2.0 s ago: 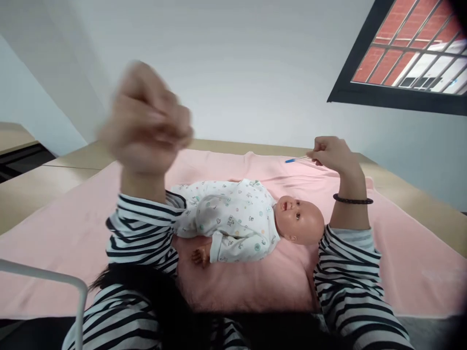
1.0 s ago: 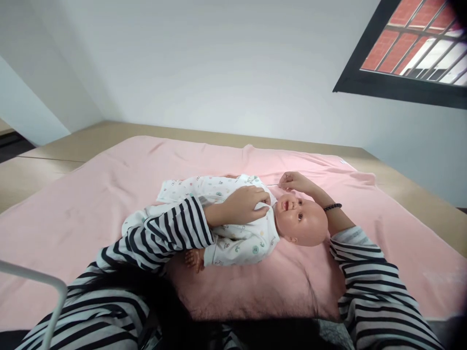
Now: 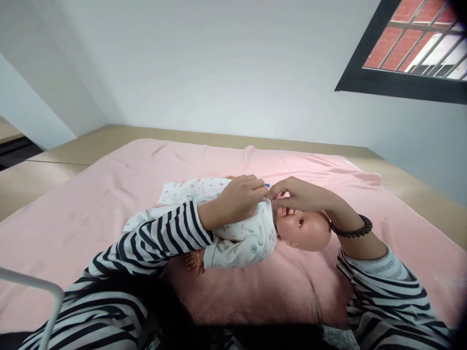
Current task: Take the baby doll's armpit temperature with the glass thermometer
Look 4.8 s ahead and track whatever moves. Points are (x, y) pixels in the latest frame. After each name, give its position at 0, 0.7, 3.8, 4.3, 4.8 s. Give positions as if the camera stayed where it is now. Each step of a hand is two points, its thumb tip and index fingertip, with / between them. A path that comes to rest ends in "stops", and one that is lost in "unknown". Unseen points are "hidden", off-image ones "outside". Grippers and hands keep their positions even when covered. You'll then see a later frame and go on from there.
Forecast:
white patterned baby garment: (231, 227) (232, 225) (212, 253) stops
left hand: (264, 197)/(263, 199) (265, 199)/(263, 200) (198, 100)/(196, 98) (174, 39)/(188, 64) (249, 208)/(251, 207)
right hand: (273, 204)/(275, 209) (274, 200)/(282, 205) (24, 246)/outside unknown

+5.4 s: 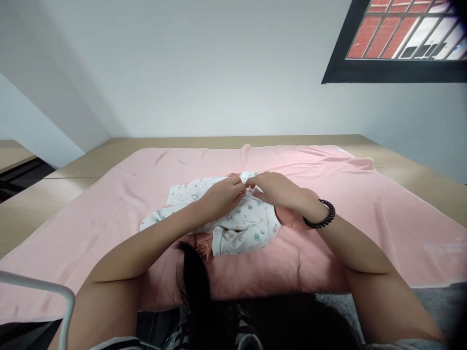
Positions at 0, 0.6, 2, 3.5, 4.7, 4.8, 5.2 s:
left hand: (241, 192)/(243, 196) (242, 189)/(239, 193) (239, 192)/(236, 195) (239, 195)/(237, 198) (223, 201)/(222, 205) (224, 200)/(224, 203) (224, 188)/(229, 188)
right hand: (255, 191)/(250, 192) (252, 192)/(249, 194) (254, 195)/(246, 192) (252, 193)/(250, 197) (247, 209)/(247, 199) (249, 210)/(248, 198) (244, 191)/(228, 185)

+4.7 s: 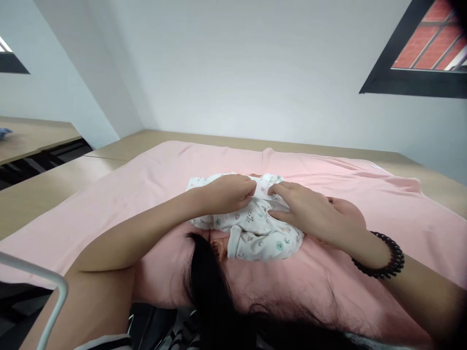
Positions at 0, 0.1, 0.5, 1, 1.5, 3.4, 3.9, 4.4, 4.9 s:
white patterned baby garment: (250, 216) (250, 217) (249, 212) (248, 215) (248, 213) (252, 218) (255, 207) (254, 211) (254, 211)
left hand: (246, 197)/(244, 201) (246, 196)/(245, 200) (250, 183)/(253, 184) (250, 187)/(249, 190) (250, 189)/(247, 186) (253, 200)/(241, 186) (258, 170)/(251, 168) (277, 196)/(276, 194) (277, 200)/(275, 193)
right hand: (271, 210)/(271, 199) (273, 212)/(272, 198) (270, 189)/(254, 180) (261, 188)/(252, 186) (257, 189)/(258, 189) unknown

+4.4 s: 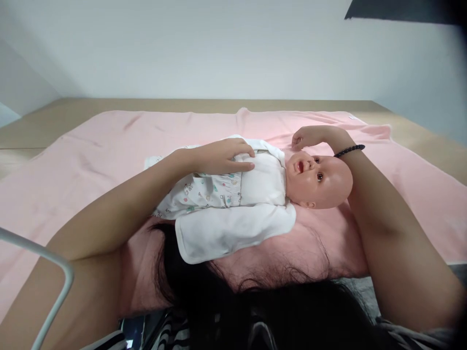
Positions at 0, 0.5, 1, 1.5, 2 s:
glass thermometer with blue tip: (287, 147) (282, 141) (270, 147) (264, 153) hidden
left hand: (255, 165)/(255, 162) (256, 170)/(253, 162) (256, 172)/(254, 167) (256, 171)/(255, 166) (231, 133)/(225, 136)
right hand: (295, 152)/(296, 150) (295, 141)/(296, 139) (287, 140)/(296, 135) (278, 155)/(268, 156) (277, 152)/(264, 145)

